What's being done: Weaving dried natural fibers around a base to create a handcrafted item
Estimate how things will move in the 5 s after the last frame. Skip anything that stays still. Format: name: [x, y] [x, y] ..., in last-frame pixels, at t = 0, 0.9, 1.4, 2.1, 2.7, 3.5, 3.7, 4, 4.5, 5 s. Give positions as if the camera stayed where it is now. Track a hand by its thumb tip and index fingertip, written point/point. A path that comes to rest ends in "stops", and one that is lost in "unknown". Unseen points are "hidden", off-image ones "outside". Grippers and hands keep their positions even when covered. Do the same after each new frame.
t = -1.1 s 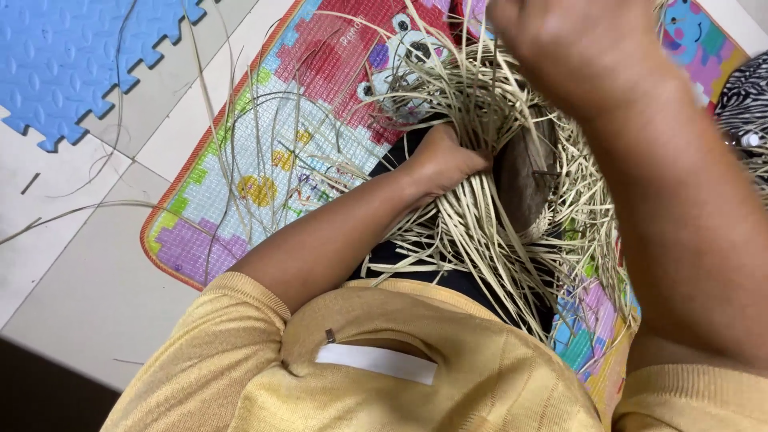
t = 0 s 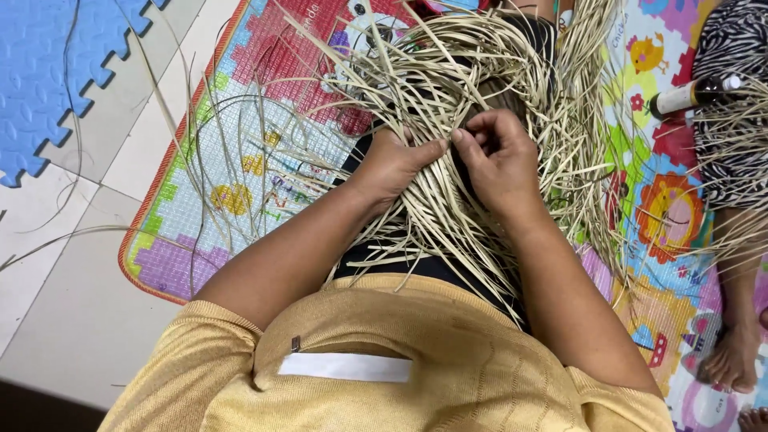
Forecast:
left hand: [445, 146]/[437, 141] [446, 157]/[439, 148] [443, 150]/[435, 154] [433, 156]/[418, 161] [426, 164]/[407, 161] [403, 163]/[393, 169] [397, 161]/[397, 163] [406, 154]/[396, 171] [425, 137]/[416, 149] [415, 132]/[414, 132]
right hand: [457, 135]/[468, 128] [458, 143]/[445, 135] [436, 170]/[438, 173] [336, 273]/[334, 269] [338, 272]/[328, 269] [410, 227]/[425, 231] [409, 224]/[421, 229] [415, 224]/[421, 228] [530, 196]/[522, 197] [538, 189]/[533, 189]

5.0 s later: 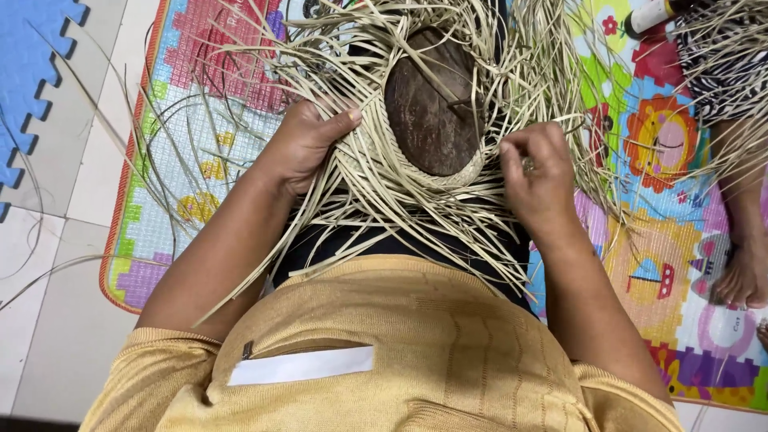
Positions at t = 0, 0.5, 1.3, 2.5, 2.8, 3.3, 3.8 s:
straw weaving on dark wooden base: [424, 108] [422, 109] [404, 124] [410, 118] stops
left hand: [358, 111]/[361, 111] [354, 124]/[354, 121] [362, 132]/[358, 123] [376, 122]/[365, 130] [374, 129]/[367, 120] [370, 113]/[366, 118] [371, 117]/[371, 115]
right hand: [507, 149]/[502, 149] [434, 146]/[433, 117] [399, 125]/[378, 110] [377, 136]/[374, 120] [386, 103]/[384, 97] [387, 114]/[389, 114] [399, 117]/[389, 117]

